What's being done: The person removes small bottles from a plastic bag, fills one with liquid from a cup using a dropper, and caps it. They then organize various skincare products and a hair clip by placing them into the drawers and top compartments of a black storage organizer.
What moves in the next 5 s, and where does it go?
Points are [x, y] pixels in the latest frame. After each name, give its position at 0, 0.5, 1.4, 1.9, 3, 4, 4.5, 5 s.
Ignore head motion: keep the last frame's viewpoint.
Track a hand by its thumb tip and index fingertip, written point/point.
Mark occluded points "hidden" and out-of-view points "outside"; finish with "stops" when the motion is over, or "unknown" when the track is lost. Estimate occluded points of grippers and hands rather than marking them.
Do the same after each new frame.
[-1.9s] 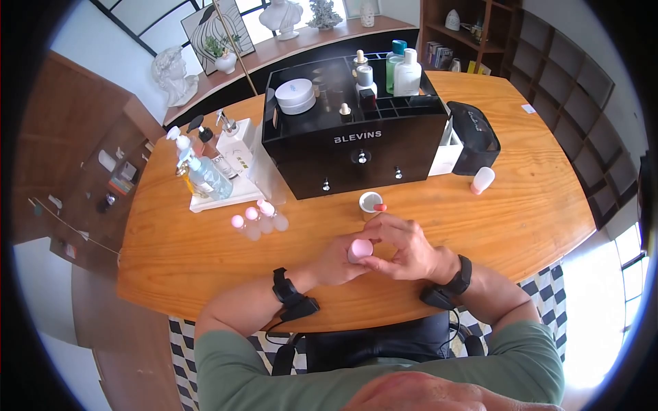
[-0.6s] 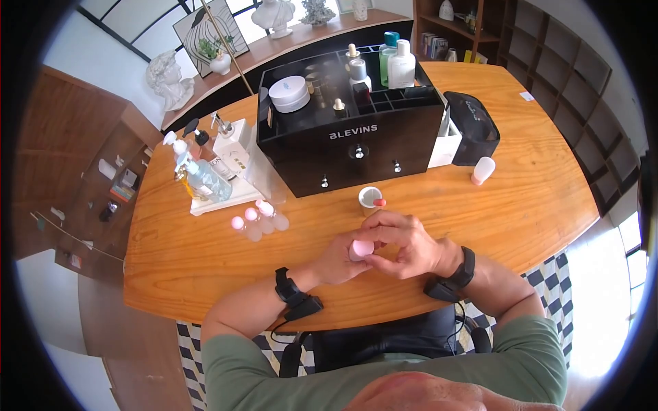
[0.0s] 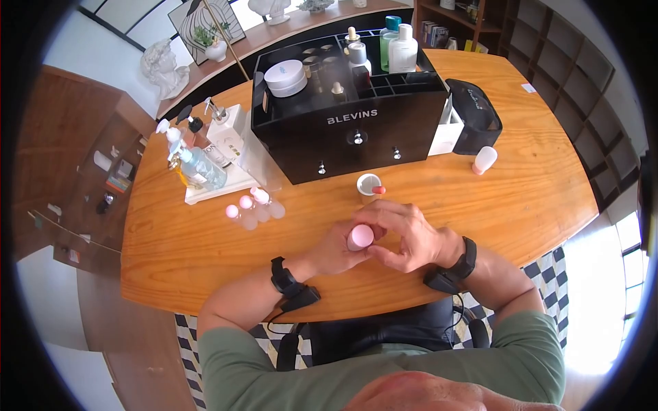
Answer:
frosted squeeze bottle with pink cap: [359, 238] [360, 238] [360, 239] [360, 242] [360, 243] [363, 245] [428, 181] [487, 114]
left hand: [377, 253]/[382, 232] [379, 254]/[381, 235] [380, 254]/[381, 237] [380, 257]/[384, 237] [380, 258]/[386, 238] [376, 258]/[383, 232] [378, 252]/[368, 248] [378, 251]/[367, 250]
right hand: [368, 252]/[361, 220] [371, 245]/[360, 221] [363, 254]/[360, 228] [362, 256]/[358, 230] [361, 262]/[363, 232] [366, 263]/[359, 231] [413, 193]/[428, 167] [482, 122]/[485, 112]

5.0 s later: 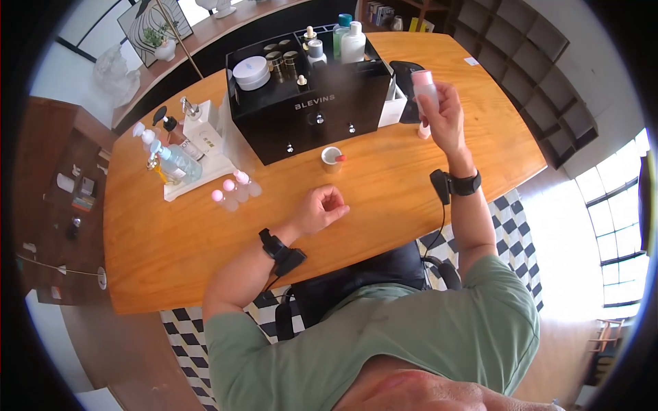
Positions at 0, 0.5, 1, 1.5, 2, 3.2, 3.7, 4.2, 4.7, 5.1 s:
frosted squeeze bottle with pink cap: [425, 90] [411, 137] [412, 126] stops
small clear spray bottle body: [252, 187] [252, 187] [252, 187] [252, 187] [252, 187] [253, 188] [313, 209] [359, 191] [354, 201] [348, 209]
pink spray pump top with dip tube: [242, 177] [242, 177] [242, 177] [242, 177] [242, 177] [242, 177] [298, 199] [354, 178] [347, 179] [362, 185]
right hand: [420, 97]/[424, 89] [406, 135]/[414, 130] [418, 124]/[420, 122] [423, 128]/[415, 120] [418, 128]/[412, 114] [377, 135]/[387, 153] [374, 142]/[386, 158] [372, 202]/[368, 193] [363, 202]/[367, 197] [358, 190]/[374, 186]

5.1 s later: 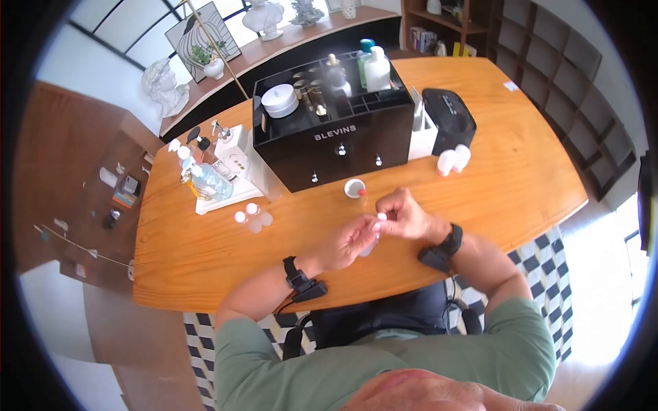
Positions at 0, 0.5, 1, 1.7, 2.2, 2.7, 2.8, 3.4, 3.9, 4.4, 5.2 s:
left hand: [372, 235]/[382, 224] [381, 252]/[381, 238] [378, 255]/[387, 238] [379, 254]/[386, 235] [380, 254]/[382, 240] [379, 254]/[380, 242] [379, 254]/[384, 239] [376, 251]/[387, 229] [376, 252]/[387, 231] [376, 250]/[387, 228] [378, 250]/[383, 236]
right hand: [372, 226]/[392, 224] [362, 232]/[381, 232] [364, 238]/[375, 226] [363, 247]/[372, 225] [366, 241]/[376, 226] [368, 239]/[380, 228] [369, 239]/[376, 225] [364, 241]/[372, 225] [367, 239]/[373, 224] [363, 242]/[368, 222] [364, 241]/[373, 225]

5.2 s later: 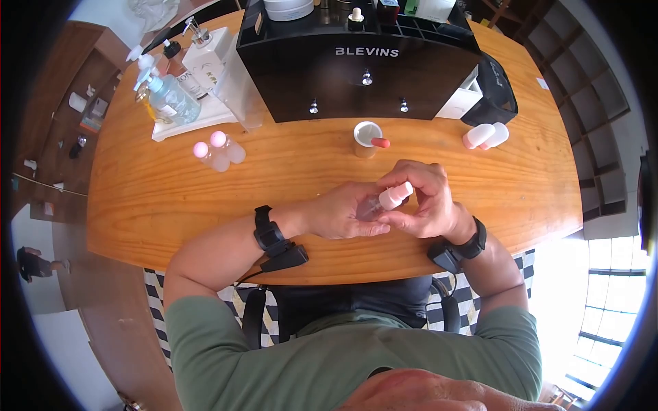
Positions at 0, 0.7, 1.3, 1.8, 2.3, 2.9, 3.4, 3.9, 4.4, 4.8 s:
small clear spray bottle body: [369, 208] [370, 208] [372, 203] [372, 200] [369, 196] [366, 191] [363, 186] [361, 183] [366, 208] [365, 211]
pink spray pump top with dip tube: [396, 194] [398, 192] [414, 175] [427, 169] [439, 152] [435, 148] [426, 147] [424, 145] [422, 154] [394, 162]
left hand: [389, 228]/[397, 210] [385, 232]/[402, 203] [387, 224]/[382, 208] [386, 218]/[381, 203] [387, 213]/[378, 201] [387, 208]/[375, 198] [385, 205]/[373, 191] [383, 199]/[372, 192] [380, 224]/[373, 217] [382, 228]/[379, 218]
right hand: [376, 216]/[393, 194] [383, 212]/[397, 193] [416, 190]/[398, 167] [431, 173]/[413, 160] [460, 150]/[428, 140] [458, 142]/[429, 135] [457, 138]/[427, 130] [455, 135]/[430, 131] [434, 145]/[422, 148] [396, 161]/[395, 162]

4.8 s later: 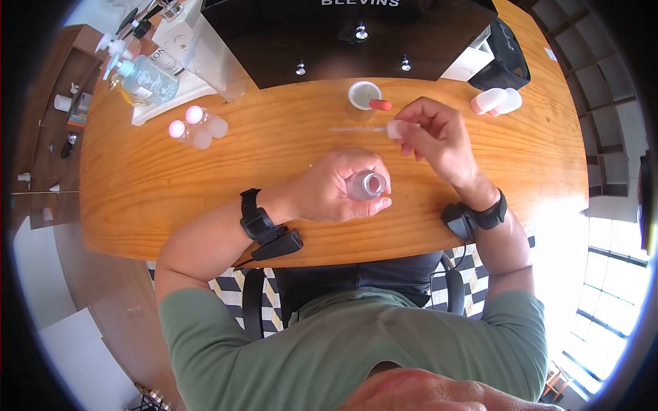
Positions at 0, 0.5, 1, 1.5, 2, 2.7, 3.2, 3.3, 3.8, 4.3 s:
small clear spray bottle body: [365, 185] [370, 188] [378, 191] [375, 188] [366, 168] [363, 149] [369, 160] stops
pink spray pump top with dip tube: [399, 129] [376, 151] [377, 139] stops
dropper with red bulb: [378, 105] [378, 105] [381, 107] [409, 100] [409, 101] [444, 98] [420, 138] [412, 143] [401, 150] [415, 139]
left hand: [384, 205]/[381, 194] [386, 209]/[380, 196] [391, 210]/[380, 199] [390, 208]/[380, 194] [388, 189]/[379, 182] [383, 167]/[388, 148] [386, 174]/[386, 157] [387, 177]/[384, 161] [386, 180]/[389, 158] [385, 177]/[390, 154]
right hand: [399, 127]/[398, 127] [386, 149]/[391, 135] [390, 117]/[387, 96] [415, 105]/[418, 102] [416, 110]/[419, 101] [467, 103]/[452, 92] [437, 137]/[435, 125] [424, 145]/[425, 135] [409, 151]/[412, 144] [433, 136]/[426, 125]

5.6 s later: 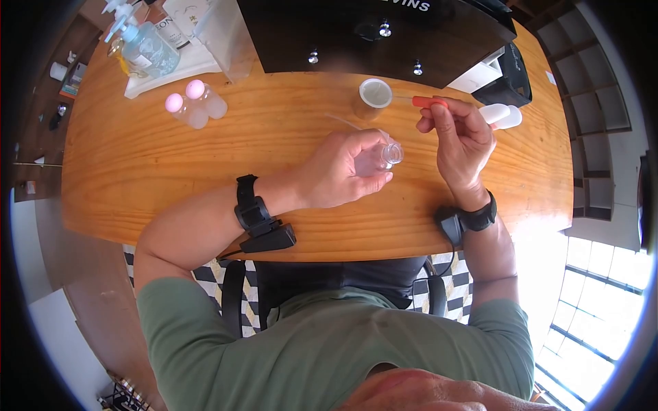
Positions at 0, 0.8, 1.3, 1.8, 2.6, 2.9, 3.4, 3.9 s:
small clear spray bottle body: [377, 158] [376, 160] [374, 171] [374, 172] [375, 161] stops
pink spray pump top with dip tube: [386, 135] [386, 135] [392, 141] [459, 124] [483, 133] [444, 141] [423, 152] [427, 160]
dropper with red bulb: [425, 102] [404, 102] [395, 101] stops
left hand: [388, 176]/[393, 158] [390, 177]/[399, 155] [387, 188]/[383, 179] [386, 192]/[384, 182] [389, 180]/[384, 167] [391, 187]/[393, 166] [393, 170]/[387, 165] [397, 177]/[392, 171]
right hand: [438, 108]/[433, 102] [421, 112]/[417, 95] [395, 145]/[402, 140] [440, 139]/[446, 120] [498, 107]/[482, 134] [441, 133]/[448, 135] [414, 161]/[415, 143] [405, 166]/[407, 151]

